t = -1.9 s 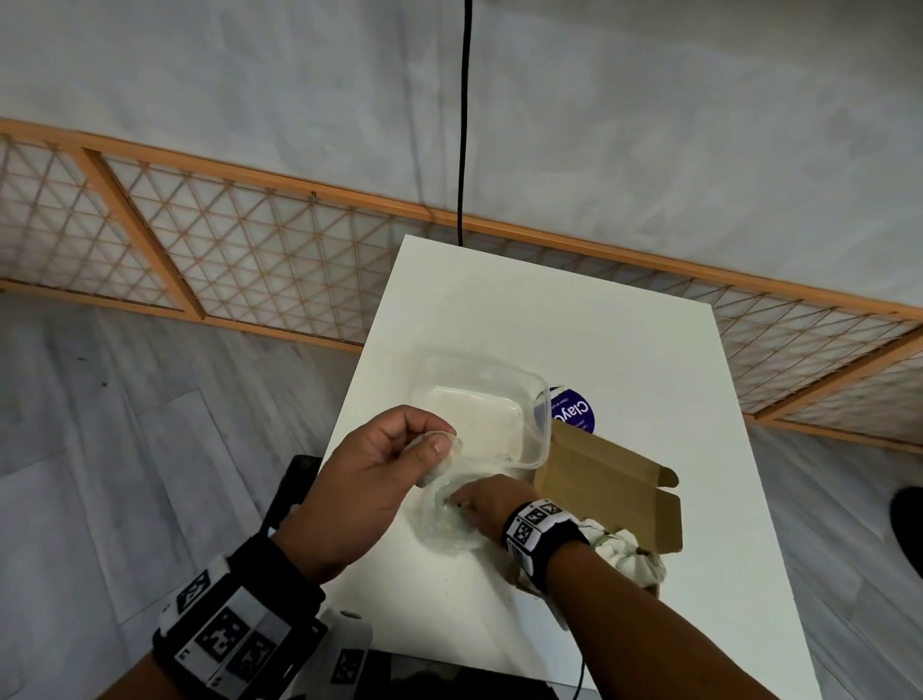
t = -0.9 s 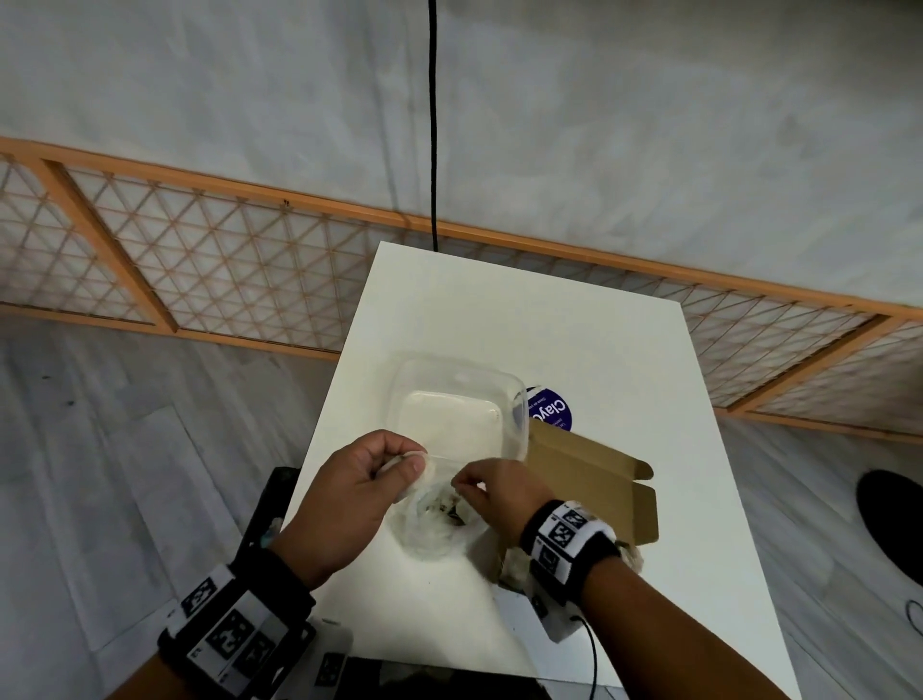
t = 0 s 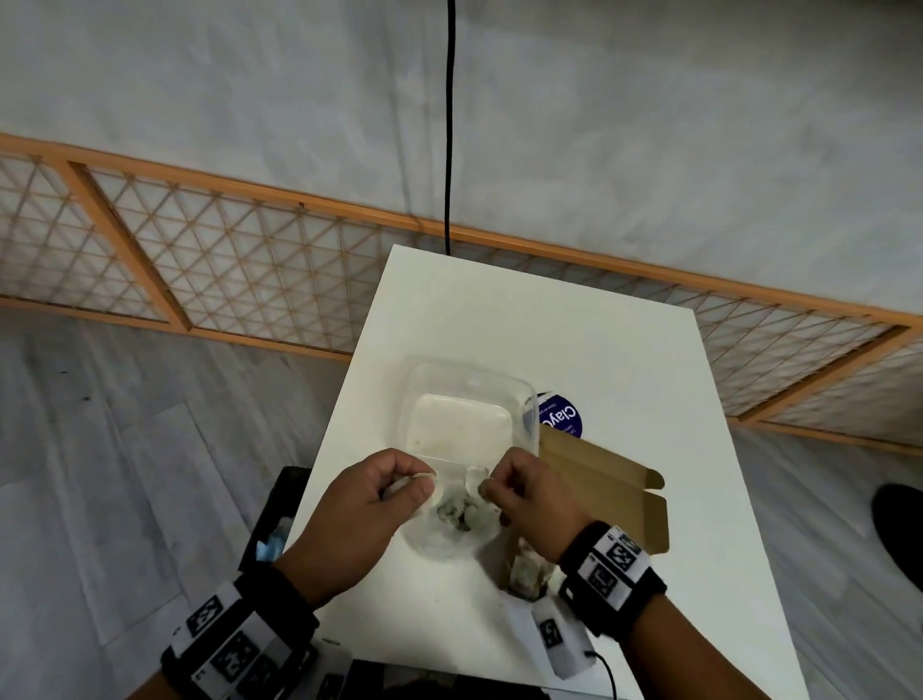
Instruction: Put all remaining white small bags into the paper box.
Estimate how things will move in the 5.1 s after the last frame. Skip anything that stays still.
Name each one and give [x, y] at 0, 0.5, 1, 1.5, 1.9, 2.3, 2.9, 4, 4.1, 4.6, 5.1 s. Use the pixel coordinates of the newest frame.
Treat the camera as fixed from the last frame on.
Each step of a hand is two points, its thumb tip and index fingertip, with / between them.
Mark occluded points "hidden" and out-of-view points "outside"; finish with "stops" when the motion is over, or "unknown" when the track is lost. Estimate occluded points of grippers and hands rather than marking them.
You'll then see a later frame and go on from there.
small white tea bag: [405, 488] [427, 489] [490, 478] [494, 483] [474, 462] [496, 411] [487, 427] [627, 577] [617, 574] hidden hidden
small white tea bag: [477, 483] [513, 468] [522, 452] [545, 493] [528, 455] [513, 408] hidden hidden hidden hidden hidden
left hand: [426, 481]/[431, 482] [457, 491]/[461, 492] [518, 492]/[527, 491] [525, 497]/[529, 497] [506, 473]/[508, 474] [498, 422]/[498, 431] [483, 403]/[491, 400] [450, 531]/[456, 514] [449, 533]/[456, 517] [446, 522]/[443, 518] [419, 512]/[430, 513]
right hand: [482, 484]/[497, 491] [536, 446]/[534, 458] [560, 430]/[555, 441] [568, 427]/[567, 428] [552, 450]/[531, 413] [536, 401]/[533, 404] [515, 420]/[513, 411] [637, 578]/[633, 560] [632, 573]/[626, 556] [585, 567]/[588, 551] [467, 516]/[458, 514]

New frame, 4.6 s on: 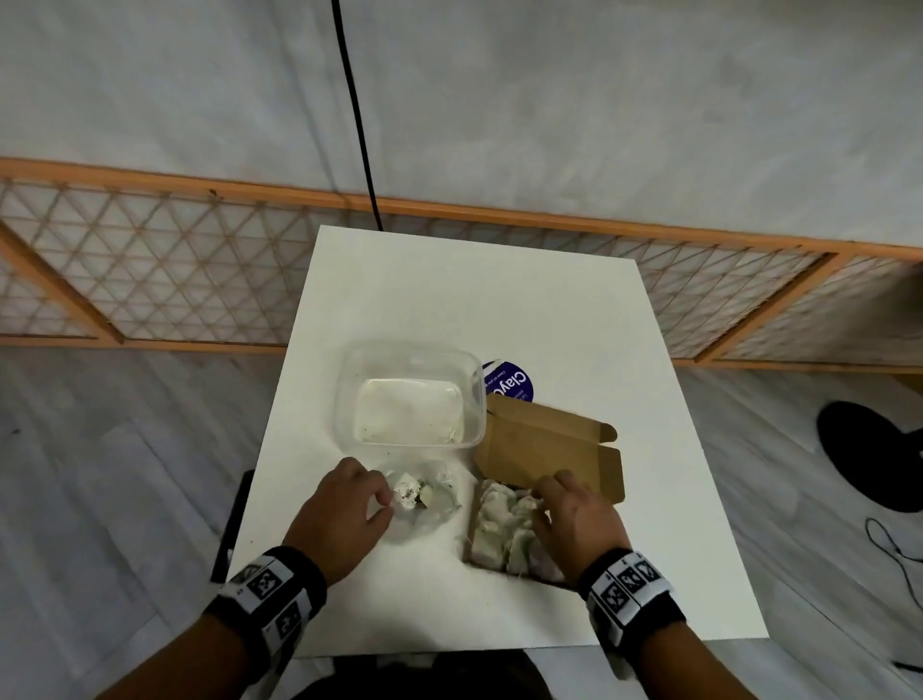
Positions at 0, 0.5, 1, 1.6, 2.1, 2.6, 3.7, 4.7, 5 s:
bunch of small white tea bags: hidden hidden hidden [405, 505] [418, 463] [406, 454] [384, 470] [362, 480] [364, 479]
left hand: [391, 508]/[388, 505] [365, 503]/[377, 501] [391, 512]/[416, 505] [362, 520]/[380, 513] [401, 496]/[393, 473] [399, 452]/[407, 452] [387, 443]/[385, 447] [360, 452]/[362, 456] [362, 451]/[364, 458]
right hand: [539, 530]/[540, 513] [417, 498]/[410, 497] [433, 504]/[423, 505] [423, 486]/[428, 486] [424, 471]/[431, 438] [410, 468]/[411, 432] [407, 482]/[410, 495] [428, 491]/[427, 474] [428, 466]/[435, 472]

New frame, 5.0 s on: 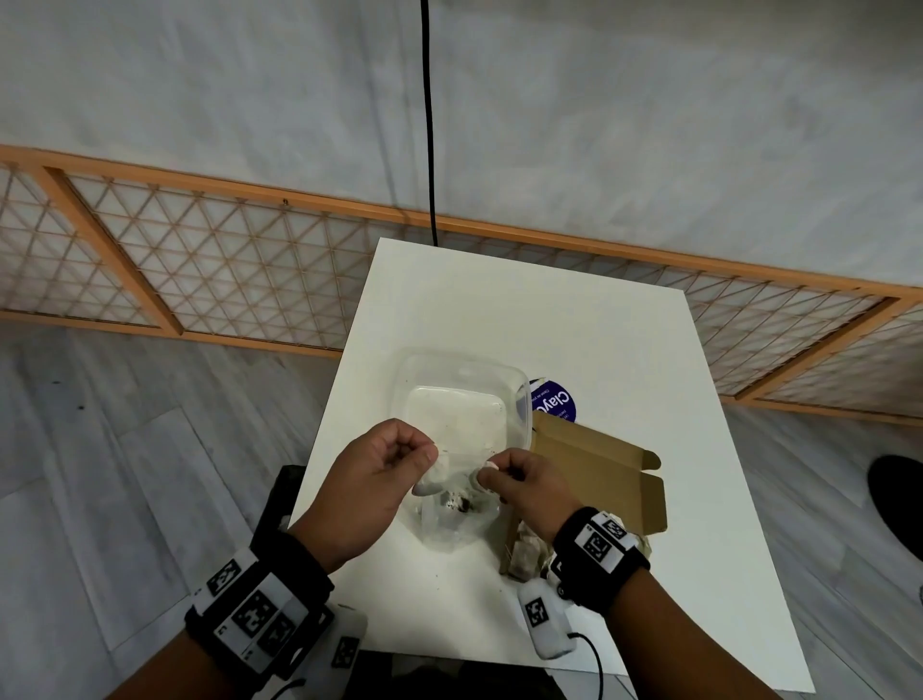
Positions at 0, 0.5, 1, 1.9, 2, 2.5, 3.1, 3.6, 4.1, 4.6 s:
bunch of small white tea bags: [430, 476] [477, 485] [487, 465] [493, 486] [492, 481] [485, 466] [483, 466] [480, 465] [443, 464] [423, 485]
small white tea bag: [485, 478] [498, 442] [501, 431] [518, 447] [512, 439] [515, 425] [542, 401] [490, 457] hidden hidden
left hand: [429, 449]/[431, 456] [478, 460]/[477, 460] [490, 453]/[492, 455] [502, 453]/[497, 460] [498, 448]/[492, 452] [481, 461]/[481, 465] [474, 482]/[469, 488] [472, 457]/[475, 463] [440, 438]/[440, 442] [422, 457]/[423, 462]
right hand: [480, 473]/[486, 479] [509, 424]/[497, 434] [512, 417]/[506, 432] [533, 404]/[519, 420] [535, 404]/[522, 421] [545, 404]/[549, 421] [561, 394]/[552, 385] [498, 442]/[499, 445] [480, 449]/[472, 455] [451, 533]/[434, 514]

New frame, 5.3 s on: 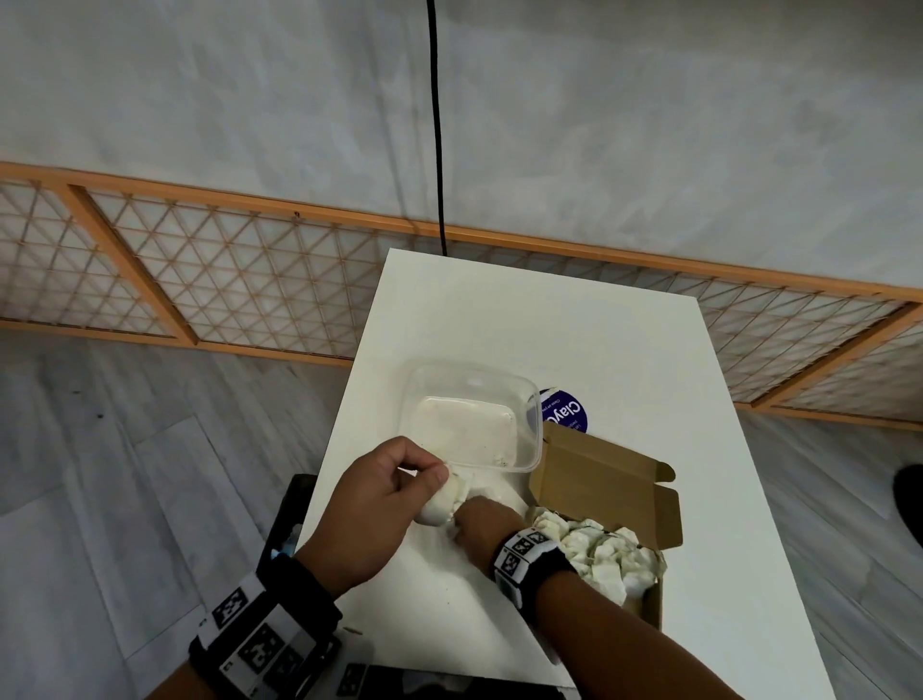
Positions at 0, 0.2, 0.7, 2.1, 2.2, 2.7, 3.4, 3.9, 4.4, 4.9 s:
bunch of small white tea bags: [440, 498] [428, 491] [457, 505] [480, 482] [471, 468] [457, 505] [441, 476] [471, 505] [477, 499] [455, 476]
small white tea bag: hidden [470, 509] [504, 453] [497, 472] [497, 472] [497, 474] [498, 477] [517, 441] [503, 448] [498, 467]
left hand: [440, 468]/[440, 475] [428, 463]/[427, 467] [461, 477]/[471, 473] [481, 452]/[493, 454] [467, 446]/[477, 449] [458, 473]/[467, 480] [443, 440]/[452, 447] [468, 497]/[477, 500] [482, 479]/[492, 481] [454, 455]/[469, 455]
right hand: [459, 528]/[464, 522] [473, 509]/[483, 501] [509, 472]/[506, 442] [505, 469]/[501, 476] [507, 469]/[504, 477] [457, 506]/[449, 447] [508, 468]/[508, 473] [525, 430]/[529, 436] [507, 444]/[507, 447] [512, 465]/[522, 461]

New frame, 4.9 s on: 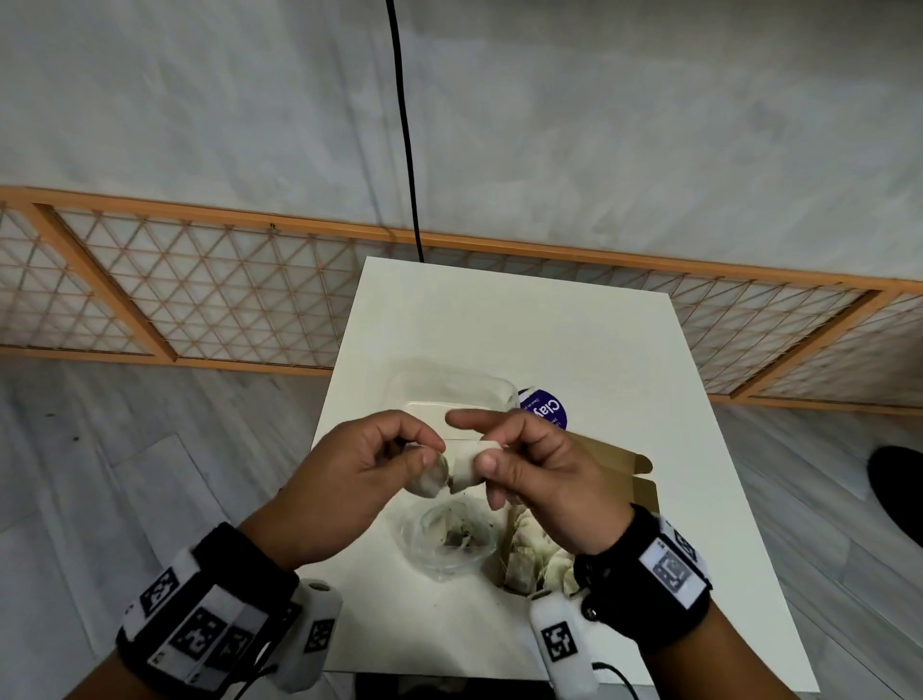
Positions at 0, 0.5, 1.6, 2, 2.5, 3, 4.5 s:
bunch of small white tea bags: [427, 475] [458, 501] [428, 488] [420, 491] [468, 511] [465, 505] [406, 482]
small white tea bag: [467, 463] [483, 431] hidden hidden hidden hidden hidden
left hand: [426, 454]/[440, 453] [459, 480]/[469, 476] [428, 456]/[438, 453] [420, 462]/[428, 436] [479, 479]/[491, 476] [473, 467]/[483, 466] [406, 446]/[413, 442]
right hand: [482, 460]/[490, 456] [489, 424]/[494, 426] [478, 541]/[456, 536] [476, 489]/[472, 496] [511, 452]/[484, 430] [497, 465]/[491, 461] [461, 521]/[436, 513]

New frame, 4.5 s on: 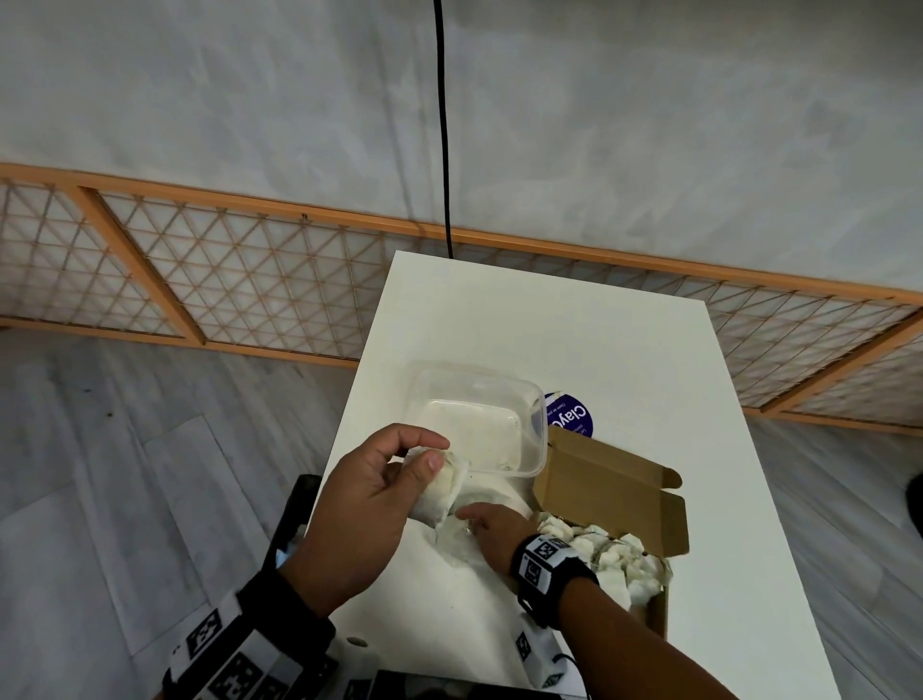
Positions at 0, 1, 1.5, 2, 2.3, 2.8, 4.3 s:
bunch of small white tea bags: [436, 488] [443, 496] [488, 517] [479, 533] [460, 503] [472, 467] [544, 477]
small white tea bag: hidden [510, 465] [522, 449] [519, 470] [519, 470] [524, 467] hidden
left hand: [436, 450]/[444, 447] [439, 463]/[454, 460] [496, 481]/[510, 476] [488, 495]/[502, 499] [466, 469]/[481, 475] [479, 432]/[490, 435] [548, 451]/[557, 447]
right hand: [482, 525]/[456, 515] [531, 461]/[529, 467] [552, 443]/[546, 465] [548, 444]/[545, 462] [543, 456]/[541, 473] [555, 438]/[552, 452] [537, 492]/[536, 468]

